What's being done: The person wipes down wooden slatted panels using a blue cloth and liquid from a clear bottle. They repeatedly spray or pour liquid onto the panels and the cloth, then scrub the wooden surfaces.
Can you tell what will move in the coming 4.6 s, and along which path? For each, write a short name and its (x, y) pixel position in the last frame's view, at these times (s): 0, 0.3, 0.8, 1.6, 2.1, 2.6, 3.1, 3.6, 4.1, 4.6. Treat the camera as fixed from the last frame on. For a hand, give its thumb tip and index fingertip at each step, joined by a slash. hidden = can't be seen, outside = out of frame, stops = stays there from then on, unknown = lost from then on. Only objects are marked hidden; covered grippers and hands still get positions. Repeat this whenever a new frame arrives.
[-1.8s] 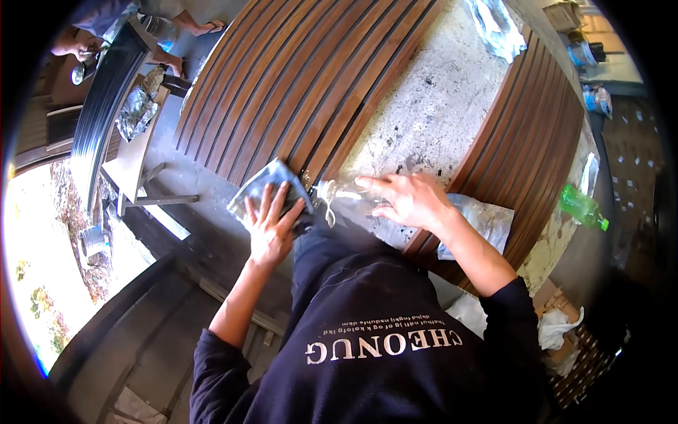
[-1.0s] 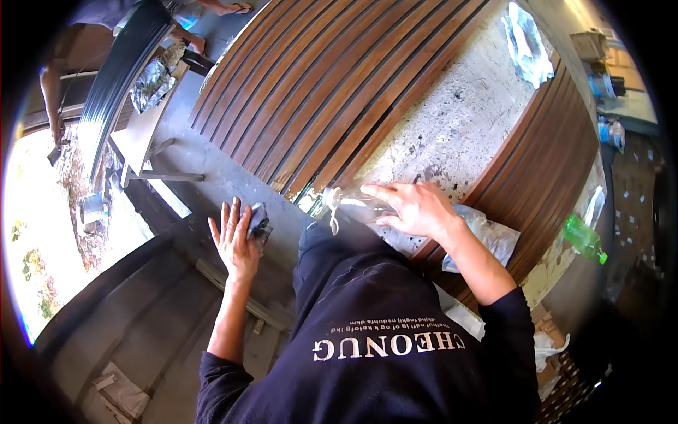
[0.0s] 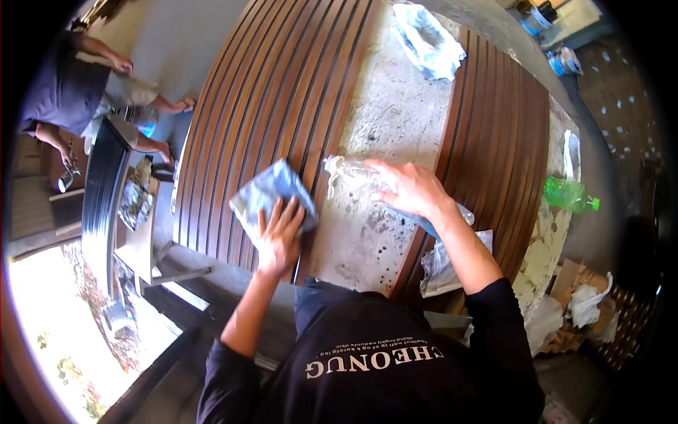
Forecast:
blue cloth: (272, 201) (285, 126) (312, 89) (282, 178) (268, 235) (323, 112) (298, 130) (332, 58) (348, 36) (337, 63)
clear plastic bottle: (394, 194) (399, 176) (415, 146) (395, 177) (446, 162) (432, 137) (429, 110) (432, 95) (437, 77) (438, 88)
wide slatted wooden panel: (270, 117) (270, 117) (270, 117) (258, 136) (261, 135) (273, 121) stops
left hand: (294, 231)/(301, 208) (308, 150)/(318, 125) (341, 116)/(342, 92) (307, 193)/(312, 169) (288, 245)/(289, 223) (343, 120)/(347, 100) (313, 144)/(324, 117) (352, 66)/(360, 50) (365, 45)/(374, 30) (350, 76)/(366, 59)
right hand: (378, 198)/(370, 165) (375, 172)/(370, 138) (397, 135)/(406, 108) (390, 180)/(391, 131) (428, 161)/(453, 113) (419, 129)/(428, 100) (410, 112)/(397, 86) (412, 91)/(410, 64) (414, 69)/(416, 46) (426, 81)/(432, 58)

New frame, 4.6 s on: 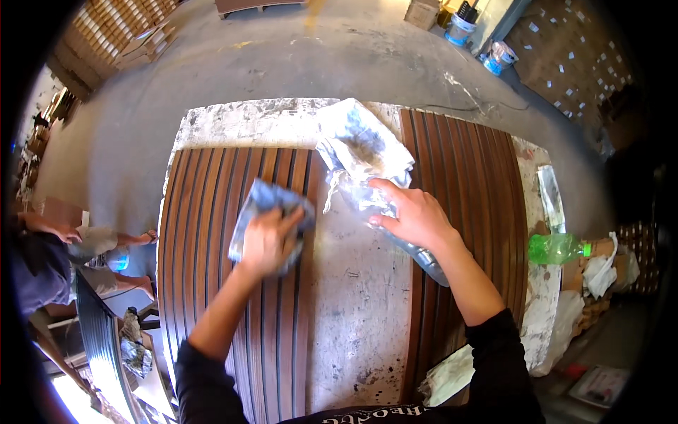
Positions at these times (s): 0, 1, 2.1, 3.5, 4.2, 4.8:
blue cloth: (271, 225) (281, 236) (271, 278) (276, 302) (281, 398) outside
clear plastic bottle: (390, 223) (410, 276) (387, 294) (384, 296) (387, 342) (383, 387)
left hand: (291, 235)/(301, 208) (307, 237)/(302, 212) (295, 283)/(292, 259) (296, 298)/(290, 286) (297, 399)/(295, 390) (305, 420)/(299, 414)
right hand: (375, 220)/(375, 183) (398, 281)/(410, 234) (364, 300)/(354, 267) (366, 297)/(366, 255) (375, 348)/(374, 307) (373, 391)/(368, 352)

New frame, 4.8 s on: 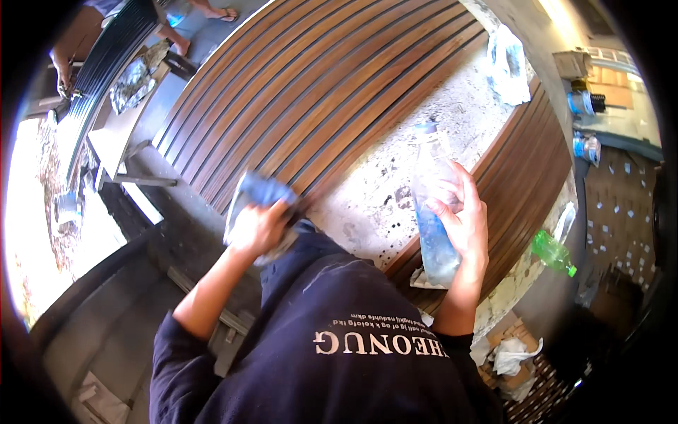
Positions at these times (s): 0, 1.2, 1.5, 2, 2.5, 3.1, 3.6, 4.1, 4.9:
blue cloth: (262, 212) (275, 205) (344, 136) (379, 77) (373, 78) (374, 67) (399, 48) (415, 32) (415, 34)
clear plastic bottle: (435, 207) (442, 231) (446, 219) (444, 192) (467, 129) (488, 116) (488, 110) (489, 101) (496, 100)
left hand: (285, 219)/(285, 207) (292, 213)/(304, 186) (356, 155)/(367, 124) (398, 85)/(403, 58) (388, 91)/(401, 63) (378, 81)/(401, 62) (404, 59)/(424, 42) (424, 44)/(439, 30) (426, 47)/(442, 31)
right hand: (428, 202)/(452, 162) (435, 228)/(460, 189) (434, 214)/(460, 179) (431, 191)/(454, 157) (454, 118)/(468, 94) (473, 111)/(478, 87) (473, 101)/(483, 78) (473, 87)/(482, 68) (487, 89)/(499, 74)

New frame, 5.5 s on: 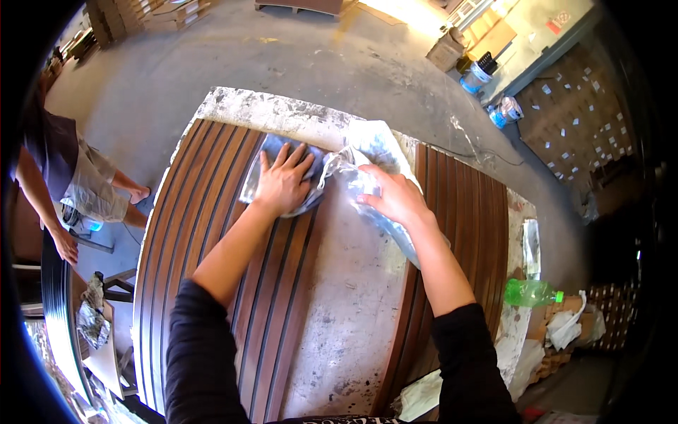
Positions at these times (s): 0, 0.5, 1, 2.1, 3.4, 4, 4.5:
blue cloth: (284, 175) (277, 194) (274, 218) (253, 250) (257, 254) (253, 290) (241, 405)
clear plastic bottle: (383, 204) (391, 203) (385, 240) (408, 227) (417, 229) (411, 237) (416, 320)
left hand: (304, 184)/(310, 156) (296, 207)/(305, 177) (301, 234)/(305, 198) (280, 273)/(285, 235) (284, 270)/(287, 235) (291, 299)/(279, 269) (266, 410)/(254, 391)
right hand: (363, 198)/(365, 169) (367, 202)/(365, 175) (377, 238)/(381, 199) (399, 225)/(437, 194) (407, 229)/(443, 198) (415, 222)/(450, 195) (416, 329)/(467, 287)

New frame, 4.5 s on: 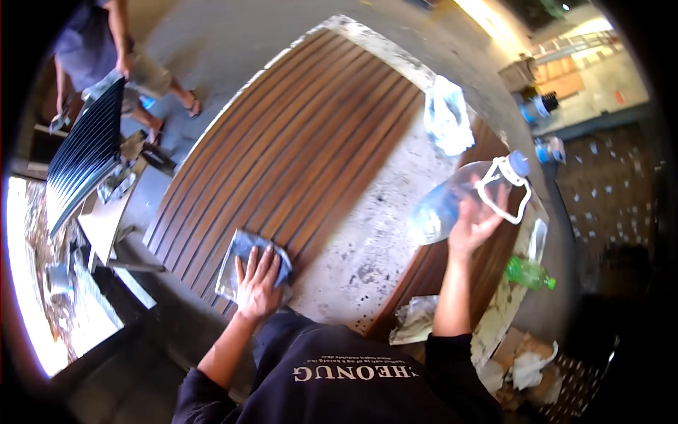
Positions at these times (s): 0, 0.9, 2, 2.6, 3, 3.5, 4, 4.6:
blue cloth: (253, 270) (297, 193) (155, 337) (263, 226) (161, 225) (227, 203) (259, 175) (251, 173)
clear plastic bottle: (464, 199) (430, 259) (439, 236) (399, 298) (355, 315) (343, 307) (324, 266) (328, 267)
left hand: (275, 285)/(276, 257) (309, 210)/(318, 186) (136, 335)/(133, 327) (291, 255)/(297, 225) (182, 226)/(176, 202) (252, 229)/(259, 200) (277, 205)/(294, 178) (258, 210)/(279, 185)
right hand: (465, 203)/(502, 187) (412, 253)/(438, 242) (432, 243)/(473, 232) (401, 307)/(450, 285) (351, 324)/(408, 309) (334, 307)/(372, 285) (314, 276)/(339, 248) (322, 263)/(353, 240)

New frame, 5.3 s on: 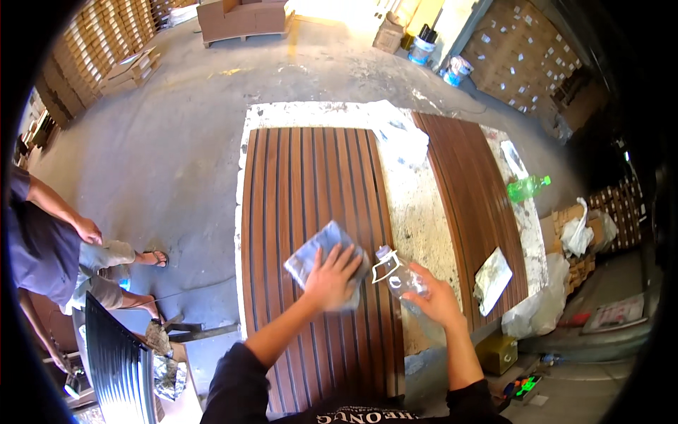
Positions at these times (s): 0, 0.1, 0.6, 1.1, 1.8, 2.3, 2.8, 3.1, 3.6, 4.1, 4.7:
blue cloth: (326, 265) (334, 221) (258, 271) (259, 271) (254, 174) (252, 148) (266, 174) (270, 163) (278, 169) (293, 140) (307, 156)
clear plastic bottle: (411, 288) (415, 285) (375, 266) (338, 231) (328, 160) (333, 152) (349, 157) (353, 156) (367, 158) (379, 162) (400, 176)
left hand: (354, 286)/(359, 256) (363, 239)/(363, 210) (277, 278)/(269, 248) (270, 277)/(263, 248) (258, 176)/(256, 152) (259, 153)/(259, 131) (278, 180)/(285, 155) (285, 175)/(291, 149) (291, 182)/(300, 155) (309, 144)/(312, 123) (320, 167)/(330, 144)
right hand: (406, 298)/(414, 266) (407, 292)/(418, 260) (370, 275)/(366, 244) (334, 235)/(322, 212) (308, 157)/(304, 147) (315, 147)/(313, 137) (340, 154)/(338, 145) (345, 154)/(340, 140) (357, 156)/(354, 145) (360, 158)/(357, 145) (384, 170)/(384, 155)

